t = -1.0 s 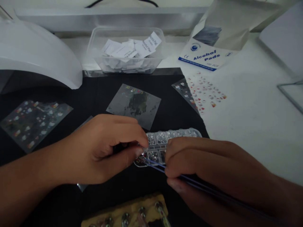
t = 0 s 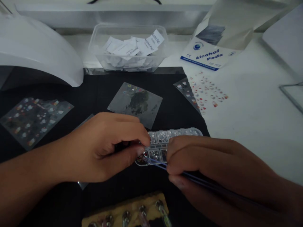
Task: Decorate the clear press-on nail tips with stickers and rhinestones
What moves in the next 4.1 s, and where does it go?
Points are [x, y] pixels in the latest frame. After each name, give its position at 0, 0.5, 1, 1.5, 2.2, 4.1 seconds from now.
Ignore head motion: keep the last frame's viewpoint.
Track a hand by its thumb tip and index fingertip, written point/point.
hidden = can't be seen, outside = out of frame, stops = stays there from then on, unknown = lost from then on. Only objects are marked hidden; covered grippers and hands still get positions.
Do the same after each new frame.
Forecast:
clear rhinestone compartment box: [165, 144] [166, 145] [167, 145] [167, 145] [171, 153] [183, 170]
right hand: [177, 169]/[175, 182] [178, 169]/[174, 178] [186, 175]/[188, 187] unknown

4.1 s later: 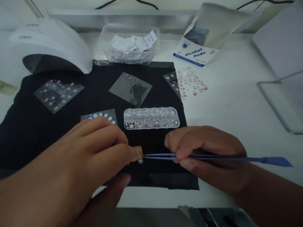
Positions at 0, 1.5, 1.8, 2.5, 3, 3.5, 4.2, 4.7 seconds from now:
purple tweezers: [218, 158] [211, 154] [212, 155] [219, 146] stops
left hand: [128, 163]/[141, 161] [137, 156]/[143, 156] [139, 157]/[143, 156] [137, 159]/[138, 158] [135, 159]/[138, 158] [137, 159]/[139, 162] [134, 158]/[139, 158] [135, 157]/[137, 162]
right hand: [179, 160]/[178, 163] [170, 155]/[174, 162] [172, 155]/[176, 160] [183, 147]/[189, 154] [181, 145]/[189, 153] [182, 146]/[191, 154] [181, 145]/[190, 153] [182, 146]/[192, 155]

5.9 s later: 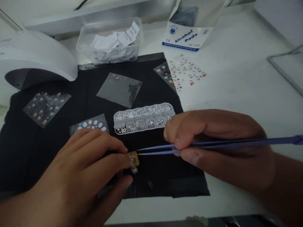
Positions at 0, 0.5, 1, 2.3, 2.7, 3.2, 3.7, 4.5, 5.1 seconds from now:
left hand: [124, 164]/[133, 165] [122, 160]/[136, 163] [123, 161]/[135, 165] [120, 160]/[135, 163] [121, 159]/[136, 162] [120, 160]/[135, 163] [122, 160]/[135, 162] [120, 164]/[132, 168] [119, 161]/[134, 163]

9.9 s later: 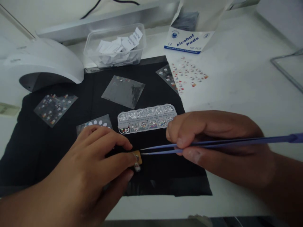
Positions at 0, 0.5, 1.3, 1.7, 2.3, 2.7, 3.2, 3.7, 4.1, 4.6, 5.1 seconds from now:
purple tweezers: [222, 144] [217, 144] [218, 144] [208, 142] [217, 142] [219, 142] [222, 143] [224, 143] [223, 142] [247, 116] [179, 137]
left hand: [127, 161]/[141, 162] [117, 157]/[125, 152] [110, 143]/[123, 154] [115, 145]/[133, 154] [113, 144]/[130, 149] [116, 134]/[124, 140] [119, 127]/[125, 129] [115, 125]/[115, 130] [106, 121]/[111, 123] [118, 130]/[130, 125] [107, 132]/[134, 127]
right hand: [178, 146]/[189, 155] [175, 144]/[184, 151] [178, 146]/[187, 153] [179, 143]/[186, 150] [177, 142]/[181, 149] [177, 144]/[183, 151] [177, 143]/[183, 150] [178, 144]/[186, 151] [181, 142]/[186, 149] [196, 116]/[197, 108] [158, 137]/[158, 143]

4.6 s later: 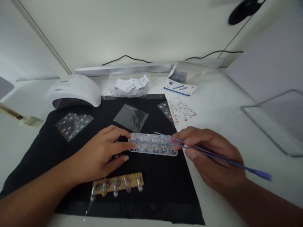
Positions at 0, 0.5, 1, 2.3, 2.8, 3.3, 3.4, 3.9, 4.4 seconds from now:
purple tweezers: [211, 154] [174, 164] [168, 152] [264, 137] [229, 122] [206, 113] [208, 116] [157, 135] [202, 161]
clear rhinestone compartment box: [153, 144] [149, 144] [148, 145] [230, 135] [245, 141] stops
cartoon cat sticker sheet: [177, 112] [177, 112] [177, 112] [177, 112] [179, 112] [181, 112] [177, 110] [123, 123] [126, 147]
left hand: [125, 152]/[135, 149] [112, 152]/[136, 150] [115, 154]/[138, 151] [114, 144]/[127, 137] [117, 147]/[130, 142] [116, 148]/[131, 141] [116, 146]/[130, 138] [103, 137]/[117, 126] [105, 133]/[107, 136]
right hand: [184, 149]/[184, 144] [158, 162]/[157, 167] [159, 157]/[156, 155] [214, 132]/[219, 115] unknown

